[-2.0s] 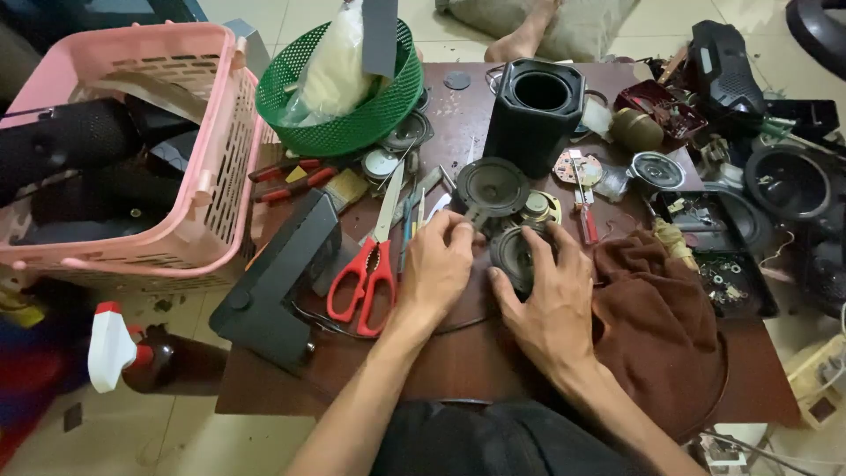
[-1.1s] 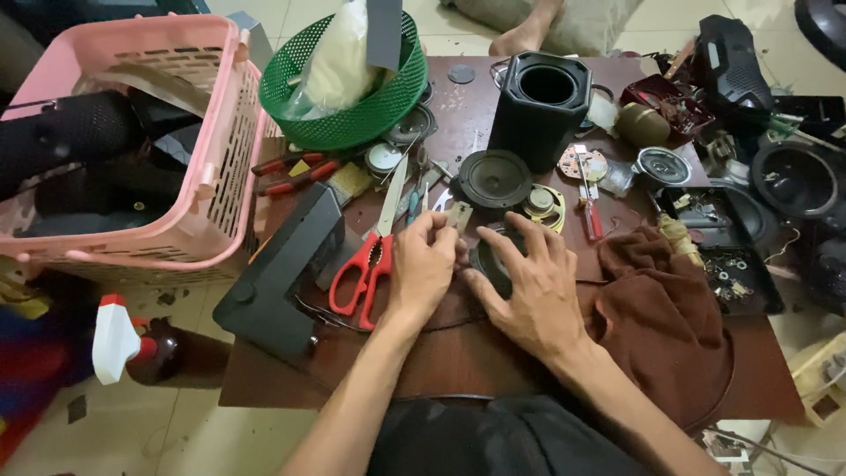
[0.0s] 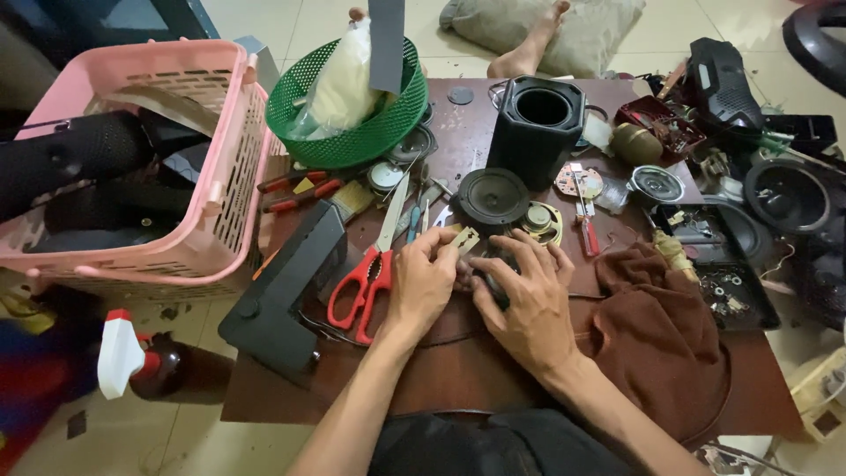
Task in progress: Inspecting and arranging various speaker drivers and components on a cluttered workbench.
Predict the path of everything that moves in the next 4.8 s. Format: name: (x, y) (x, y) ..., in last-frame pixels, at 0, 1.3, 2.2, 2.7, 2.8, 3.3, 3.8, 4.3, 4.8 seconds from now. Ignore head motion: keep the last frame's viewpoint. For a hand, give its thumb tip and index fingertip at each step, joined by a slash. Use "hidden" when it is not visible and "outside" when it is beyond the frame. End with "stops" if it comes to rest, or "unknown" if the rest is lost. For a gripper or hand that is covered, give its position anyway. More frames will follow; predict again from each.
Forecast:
metal razor blade: (465, 241) (470, 251) (473, 260) (474, 259) (473, 260) (472, 257) (475, 247) hidden hidden
left hand: (449, 250)/(467, 241) (466, 256)/(469, 259) (468, 258)/(469, 258) (469, 257)/(470, 256) (471, 261)/(471, 262) (470, 262)/(472, 265) (474, 250)/(475, 250) (474, 257)/(479, 248) (472, 264)/(473, 258)
right hand: (475, 281)/(473, 266) (481, 285)/(502, 229) (477, 289)/(496, 238) (476, 288)/(495, 236) (476, 288)/(495, 236) (477, 288)/(494, 237) (474, 284)/(498, 235) (480, 285)/(498, 232) (482, 277)/(503, 228)

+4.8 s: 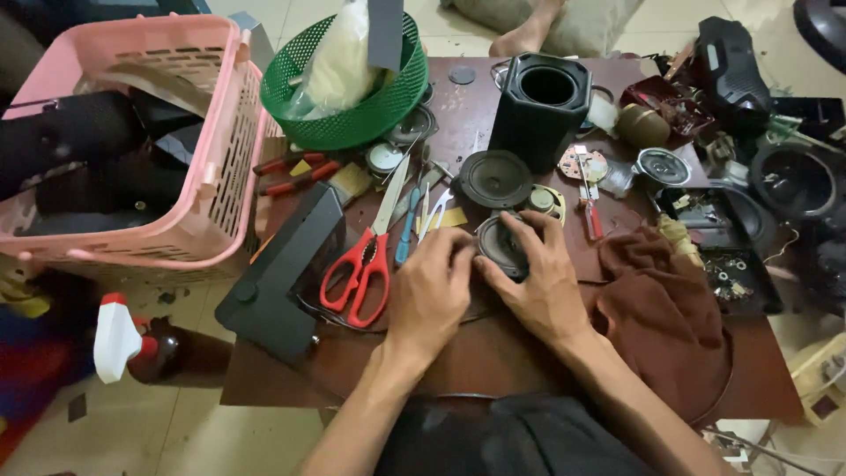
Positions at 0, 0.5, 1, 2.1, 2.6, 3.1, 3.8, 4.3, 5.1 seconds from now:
black octagonal speaker enclosure: (541, 112) (541, 112) (540, 114) (528, 80) (547, 91) (561, 91) (541, 107) stops
left hand: (470, 249)/(472, 243) (448, 256)/(447, 251) (452, 252)/(451, 252) (476, 239)/(472, 235) (495, 245)/(489, 244) (472, 250)/(472, 253) (453, 242)/(460, 244) (457, 236)/(463, 236) (459, 244)/(461, 247)
right hand: (480, 263)/(503, 213) (511, 226)/(537, 195) (545, 133)/(572, 99) (555, 60)/(524, 64) (536, 75)/(557, 71) (536, 112)/(606, 80) (519, 221)/(546, 177) (481, 281)/(505, 211) (487, 280)/(496, 210)

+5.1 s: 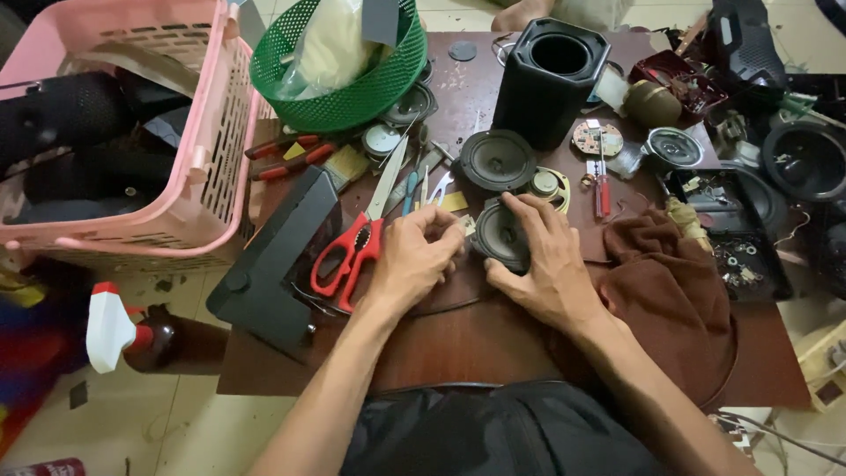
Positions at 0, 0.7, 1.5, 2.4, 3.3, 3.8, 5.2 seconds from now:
right hand: (491, 268)/(501, 195) (478, 264)/(500, 196) (488, 238)/(499, 197) (508, 227)/(512, 239) (477, 261)/(504, 191) stops

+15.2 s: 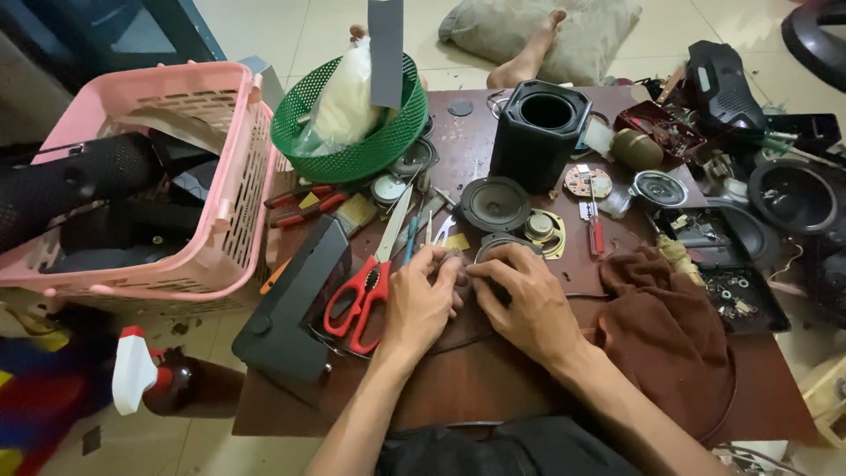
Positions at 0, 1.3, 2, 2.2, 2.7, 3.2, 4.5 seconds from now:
round black speaker driver: (502, 254) (504, 265) (507, 268) stops
metal razor blade: (457, 259) (460, 260) (463, 263) (464, 263) (471, 260) (474, 270) (469, 261)
left hand: (458, 259)/(462, 261) (458, 261)/(462, 264) (462, 267)/(465, 268) (464, 268)/(466, 268) (464, 260)/(470, 263) (470, 274)/(474, 282) (467, 265)/(471, 275)
right hand: (473, 280)/(469, 274) (516, 259)/(514, 252) (495, 292)/(508, 237) (488, 293)/(516, 235) (494, 306)/(515, 233) stops

